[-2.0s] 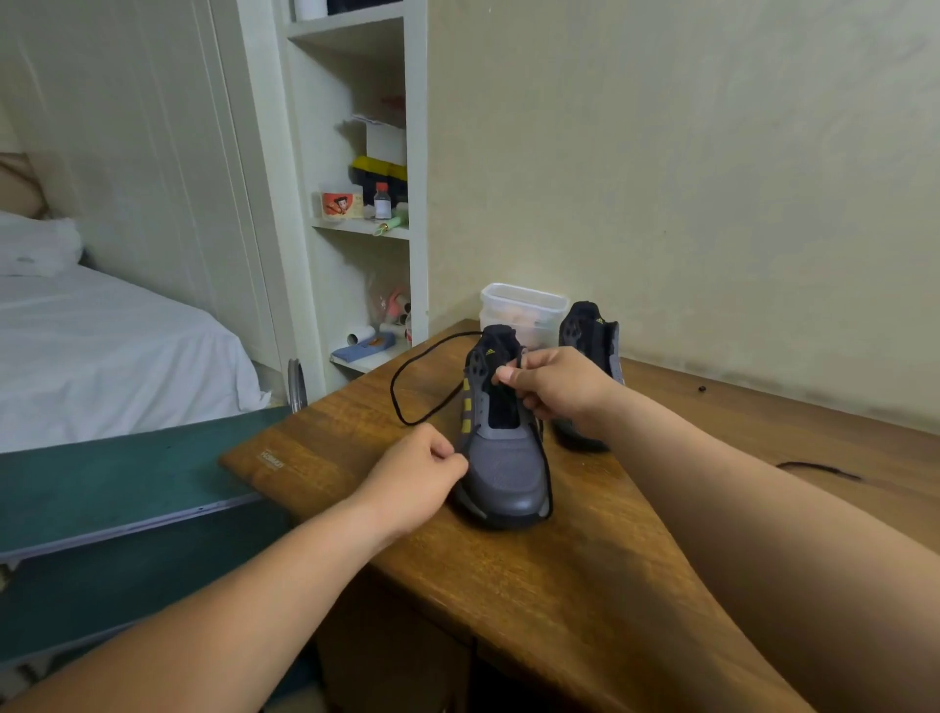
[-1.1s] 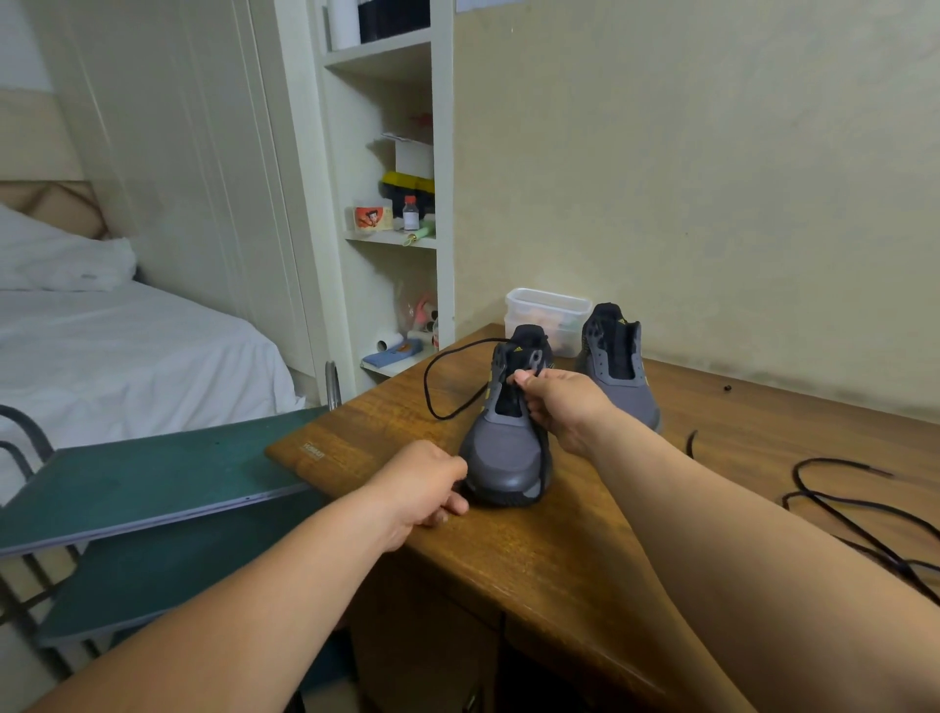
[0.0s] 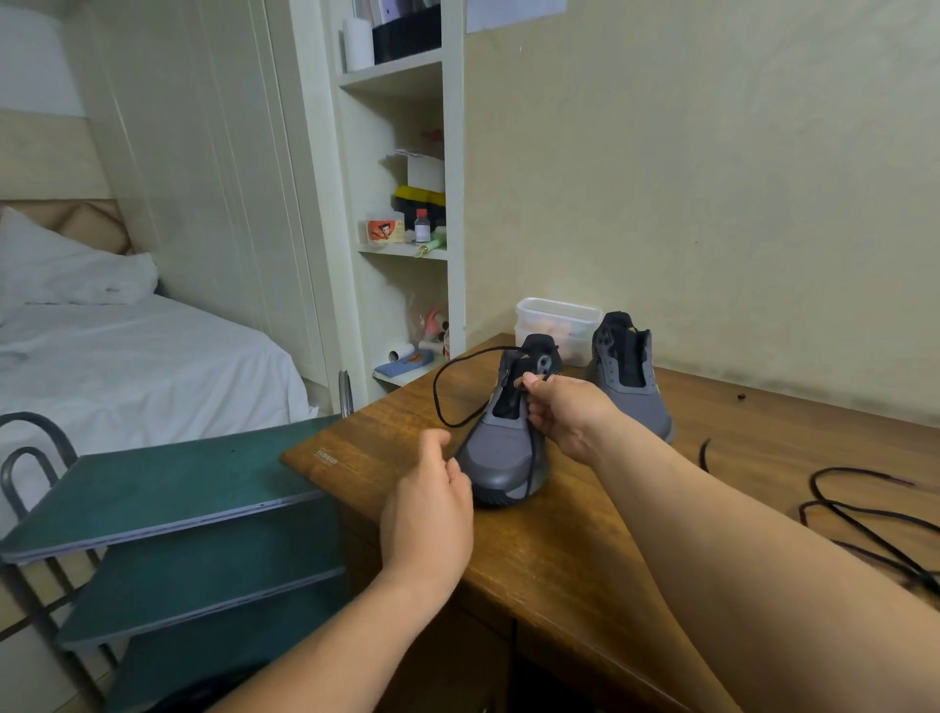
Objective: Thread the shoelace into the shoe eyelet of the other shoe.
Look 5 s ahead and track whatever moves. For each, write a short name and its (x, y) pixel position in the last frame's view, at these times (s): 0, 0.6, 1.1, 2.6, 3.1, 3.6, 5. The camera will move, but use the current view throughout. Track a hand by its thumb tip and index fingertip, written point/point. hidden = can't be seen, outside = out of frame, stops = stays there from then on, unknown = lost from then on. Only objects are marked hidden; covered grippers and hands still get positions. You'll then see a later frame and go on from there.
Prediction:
black shoelace: (464, 357) (468, 362) (491, 320) (516, 284) (559, 291) (574, 294) (470, 381)
left hand: (458, 456)/(452, 429) (494, 458)/(504, 462) (515, 400)/(502, 360) (550, 435)/(501, 425) (542, 368)/(550, 369) (515, 341)/(524, 350) (444, 373)/(448, 395)
right hand: (526, 377)/(515, 382) (529, 377)/(521, 385) (520, 339)/(522, 357) (524, 258)/(520, 271) (581, 272)/(573, 284) (618, 262)/(608, 278) (543, 346)/(531, 373)

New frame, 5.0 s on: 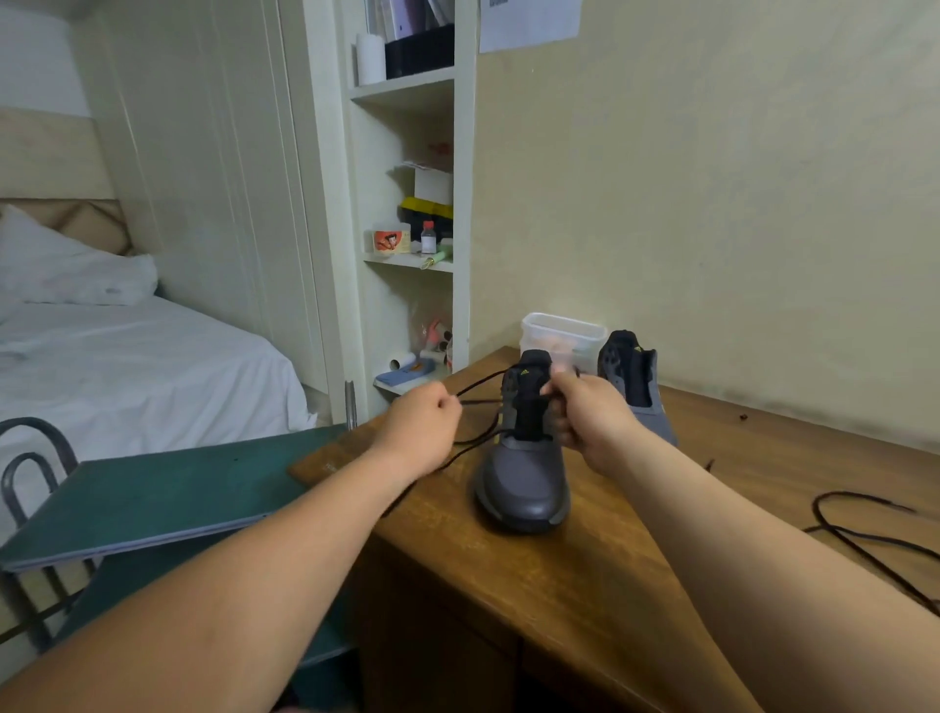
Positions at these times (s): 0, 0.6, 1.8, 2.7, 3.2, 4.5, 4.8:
gray sneaker with yellow stripes: (524, 445) (524, 445) (524, 445) (561, 455) stops
black shoelace: (482, 400) (491, 378) (506, 388) (480, 400) (472, 404) (465, 410) (482, 398)
left hand: (456, 391)/(459, 412) (485, 393)/(489, 413) (497, 409)/(509, 414) (517, 424)/(533, 419) (520, 426)/(527, 435) (548, 438)/(539, 420) (558, 451)/(540, 418)
right hand: (555, 366)/(543, 393) (556, 364)/(563, 382) (597, 388)/(587, 378) (550, 417)/(545, 412) (563, 415)/(558, 416) (553, 432)/(550, 440) (574, 411)/(572, 420)

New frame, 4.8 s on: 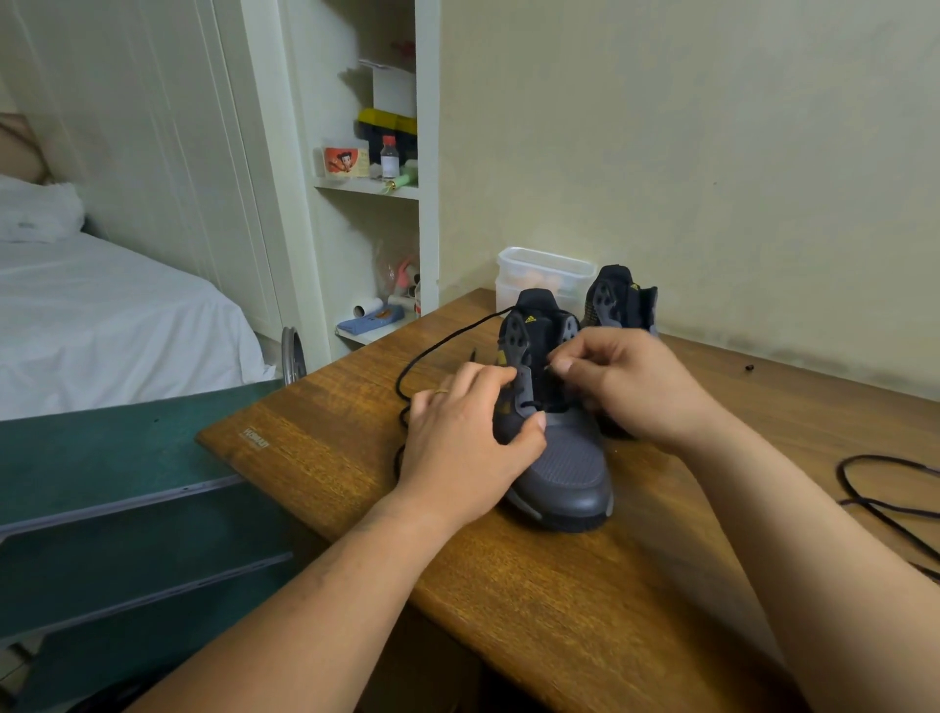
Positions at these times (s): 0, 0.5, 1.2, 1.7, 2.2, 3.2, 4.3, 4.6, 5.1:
black shoelace: (441, 345) (541, 389) (510, 388) (523, 394) (544, 399) (578, 372) (588, 336) (516, 312) (497, 354)
left hand: (538, 413)/(516, 371) (503, 385)/(484, 364) (577, 433)/(503, 376) (562, 432)/(529, 393) (560, 428)/(524, 393) (554, 429)/(509, 382) (616, 397)/(599, 399) (474, 326)/(489, 328) (482, 355)/(454, 361)
right hand: (560, 362)/(557, 373) (585, 334)/(603, 352) (578, 372)/(595, 402) (560, 389)/(592, 404) (683, 302)/(681, 309) (599, 339)/(626, 364) (569, 288)/(571, 299) (579, 300)/(568, 325) (576, 358)/(584, 382)

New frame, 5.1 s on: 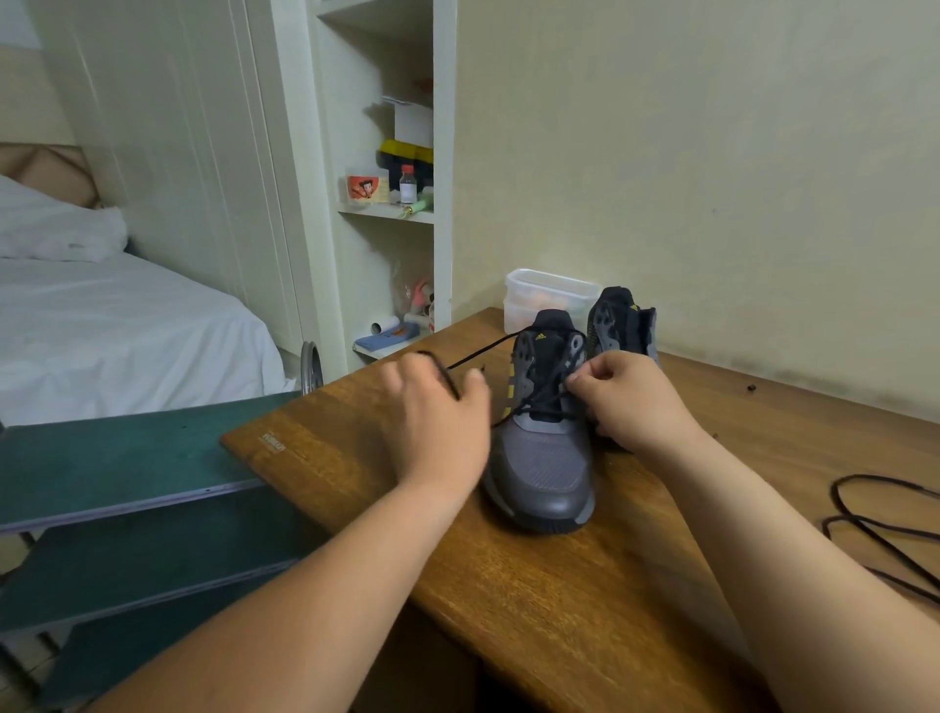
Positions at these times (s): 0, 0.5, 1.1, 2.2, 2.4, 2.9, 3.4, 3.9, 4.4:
gray sneaker with yellow stripes: (542, 425) (542, 425) (542, 425) (542, 425) (542, 425) (542, 425) (559, 429) stops
black shoelace: (496, 368) (503, 364) (564, 402) (568, 413) (569, 412) (603, 430) (623, 461) (641, 478) (651, 482)
left hand: (481, 368)/(455, 374) (434, 386)/(440, 397) (548, 299)/(538, 333) (543, 328)/(537, 373) (573, 333)/(556, 378) (572, 333)/(573, 377) (555, 390)/(549, 410) (563, 397)/(562, 405) (560, 398)/(568, 400)
right hand: (570, 373)/(579, 396) (621, 315)/(615, 308) (651, 308)/(654, 338) (619, 355)/(615, 370) (577, 367)/(561, 356) (581, 358)/(577, 365) (596, 388)/(595, 394) (600, 381)/(597, 388) (592, 391)/(594, 401)

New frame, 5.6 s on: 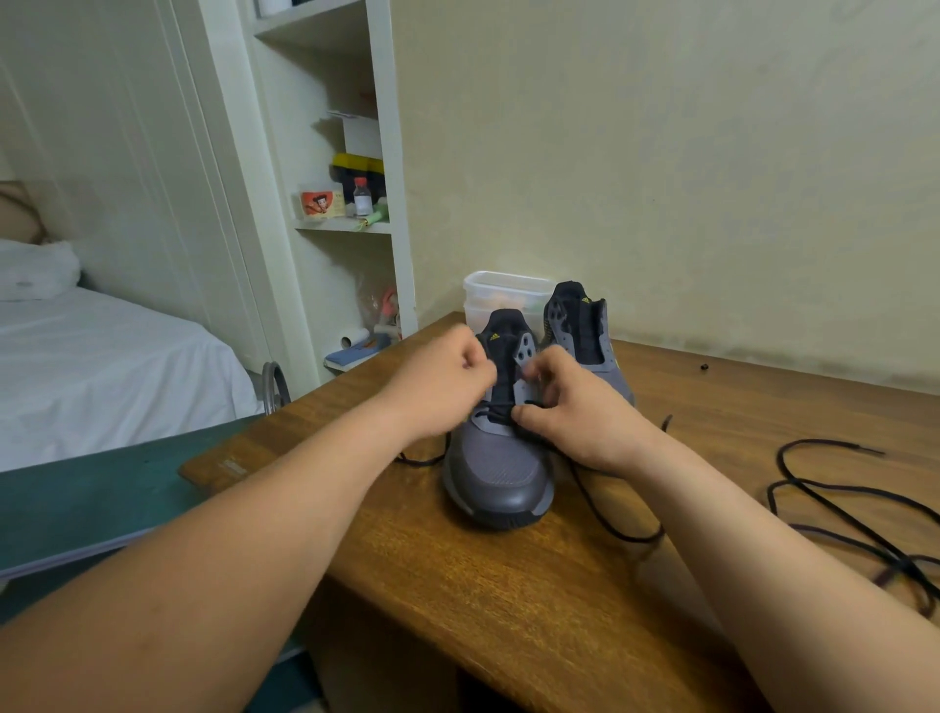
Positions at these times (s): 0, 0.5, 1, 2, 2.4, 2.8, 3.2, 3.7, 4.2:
black shoelace: (496, 409) (470, 385) (473, 379) (476, 407) (482, 455) (475, 361) (464, 363) (493, 342) (466, 357)
left hand: (489, 368)/(480, 375) (432, 322)/(431, 326) (460, 368)/(431, 373) (492, 327)/(490, 354) (515, 384)/(495, 374) (424, 305)/(410, 319) (373, 301)/(368, 323) (480, 331)/(465, 354) (430, 328)/(450, 384)
right hand: (514, 408)/(521, 378) (507, 404)/(503, 373) (510, 400)/(505, 372) (538, 391)/(508, 373) (557, 392)/(506, 372) (573, 398)/(510, 373) (555, 393)/(512, 378) (535, 335)/(525, 343) (497, 345)/(498, 370)

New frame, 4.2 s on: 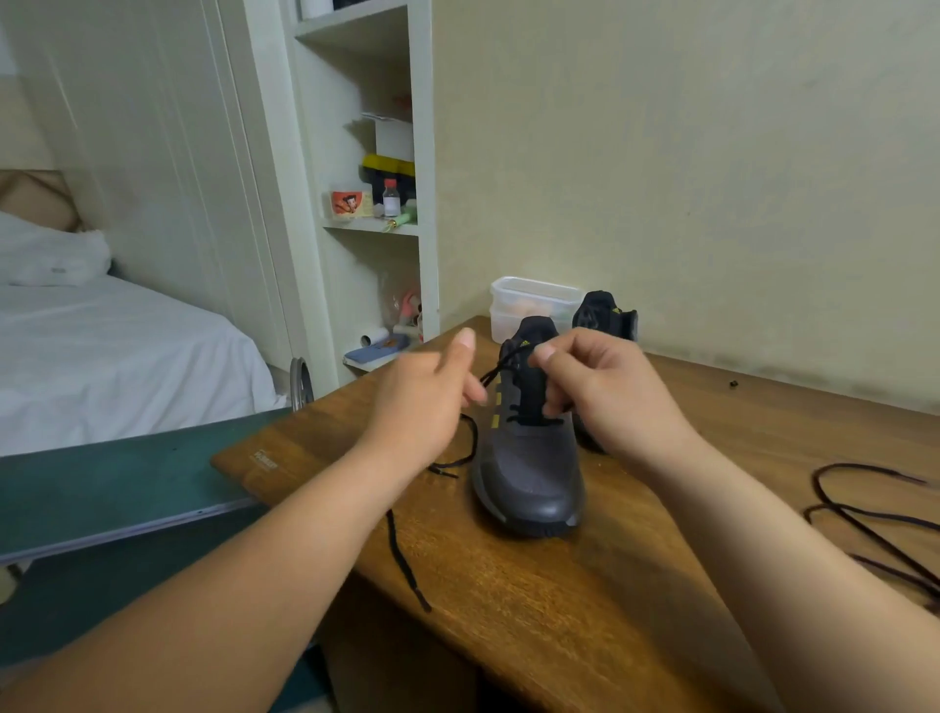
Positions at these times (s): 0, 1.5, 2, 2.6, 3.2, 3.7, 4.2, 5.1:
black shoelace: (504, 363) (478, 379) (474, 383) (493, 359) (494, 404) (373, 457) (368, 455) (366, 452)
left hand: (469, 332)/(486, 389) (460, 386)/(457, 411) (460, 395)/(469, 413) (480, 410)/(482, 426) (480, 395)/(489, 404) (487, 392)/(494, 399) (491, 388)/(490, 399) (499, 391)/(497, 394)
right hand: (537, 353)/(535, 378) (537, 328)/(512, 351) (485, 378)/(490, 373) (559, 294)/(553, 293) (538, 385)/(529, 381) (526, 396)/(522, 387) (524, 400)/(518, 390) (521, 394)/(510, 380)

